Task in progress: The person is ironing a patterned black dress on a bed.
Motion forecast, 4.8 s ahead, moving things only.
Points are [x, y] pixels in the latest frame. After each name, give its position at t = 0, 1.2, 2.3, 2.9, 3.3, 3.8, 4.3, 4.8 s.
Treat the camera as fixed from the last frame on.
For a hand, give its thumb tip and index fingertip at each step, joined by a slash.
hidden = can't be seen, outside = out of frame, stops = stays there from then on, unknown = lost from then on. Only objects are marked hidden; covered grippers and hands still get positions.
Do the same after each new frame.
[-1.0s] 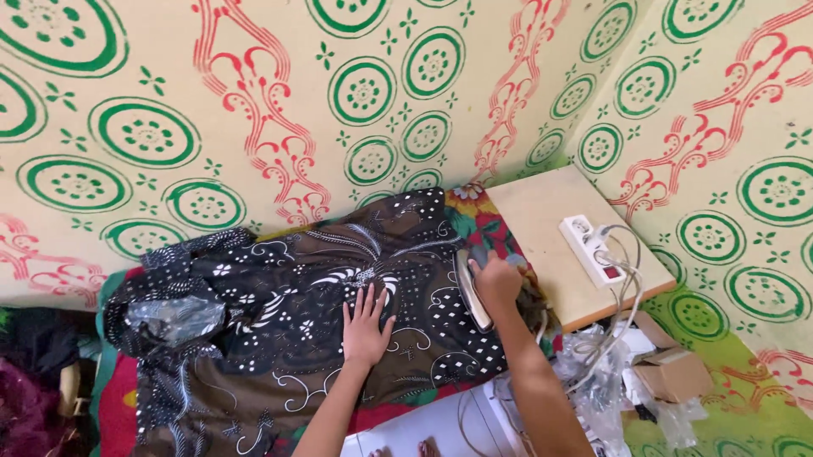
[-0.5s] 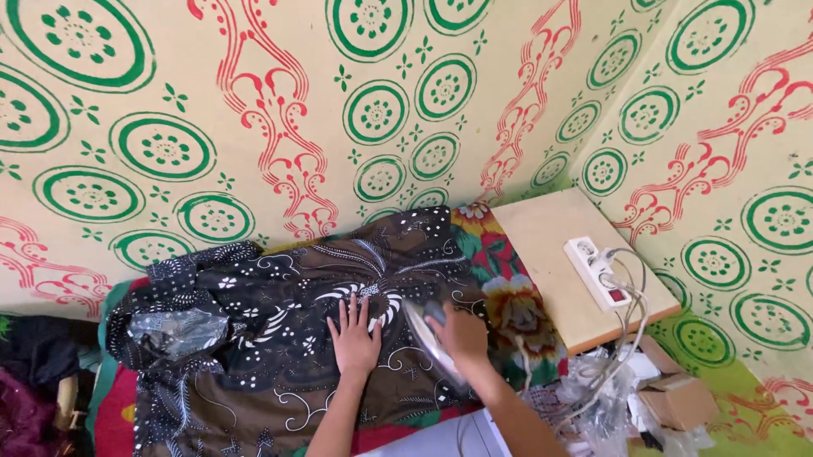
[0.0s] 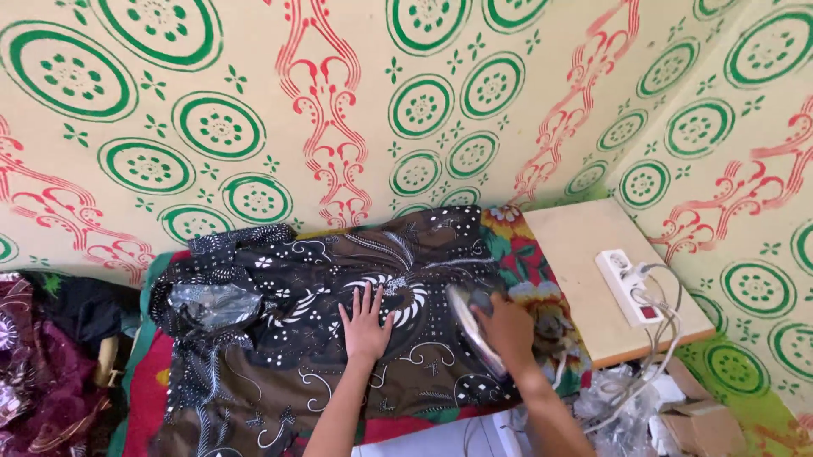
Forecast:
grey and white electric iron: [478, 326] [446, 296] [400, 320] [340, 330] [308, 355] [275, 337] [259, 362] [221, 348]
left hand: [391, 312]/[378, 284] [377, 318]/[371, 291] [296, 363]/[276, 339] [240, 356]/[213, 353] [219, 367]/[192, 363] [196, 368]/[182, 366] [174, 406]/[133, 400] [170, 424]/[154, 432]
right hand: [471, 307]/[494, 303] [440, 279]/[463, 271] [388, 314]/[404, 298] [322, 321]/[341, 301] [294, 355]/[308, 329] [250, 332]/[271, 310] [240, 372]/[248, 338] [195, 350]/[218, 325]

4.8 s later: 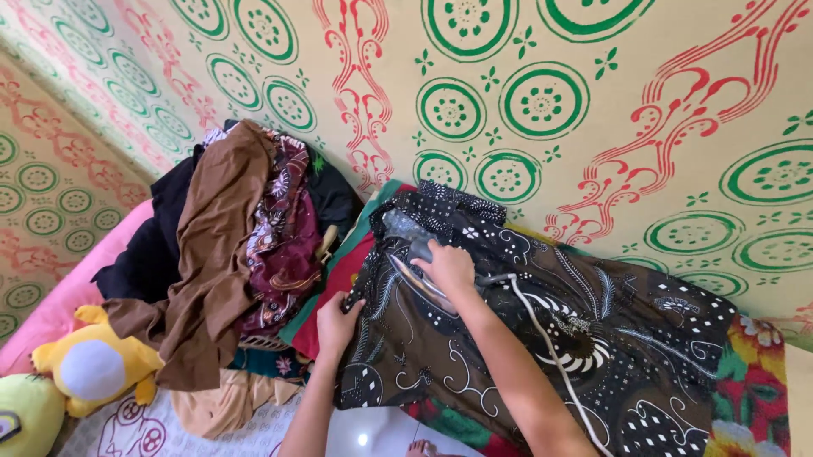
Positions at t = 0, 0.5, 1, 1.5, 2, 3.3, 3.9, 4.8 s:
grey and white electric iron: [426, 273] [399, 301] [408, 269] [398, 309] [390, 305] [541, 366] [585, 388] [600, 347]
left hand: [362, 300]/[350, 297] [363, 326]/[356, 326] [325, 398]/[322, 402] [359, 319]/[341, 294] [346, 331]/[333, 304] [471, 318]/[472, 288] [525, 318]/[528, 286] [517, 296]/[523, 271]
right hand: [410, 262]/[433, 253] [387, 293]/[408, 277] [395, 260]/[417, 249] [387, 300]/[407, 286] [376, 291]/[400, 282] [537, 348]/[561, 349] [584, 367]/[611, 377] [604, 323]/[625, 329]

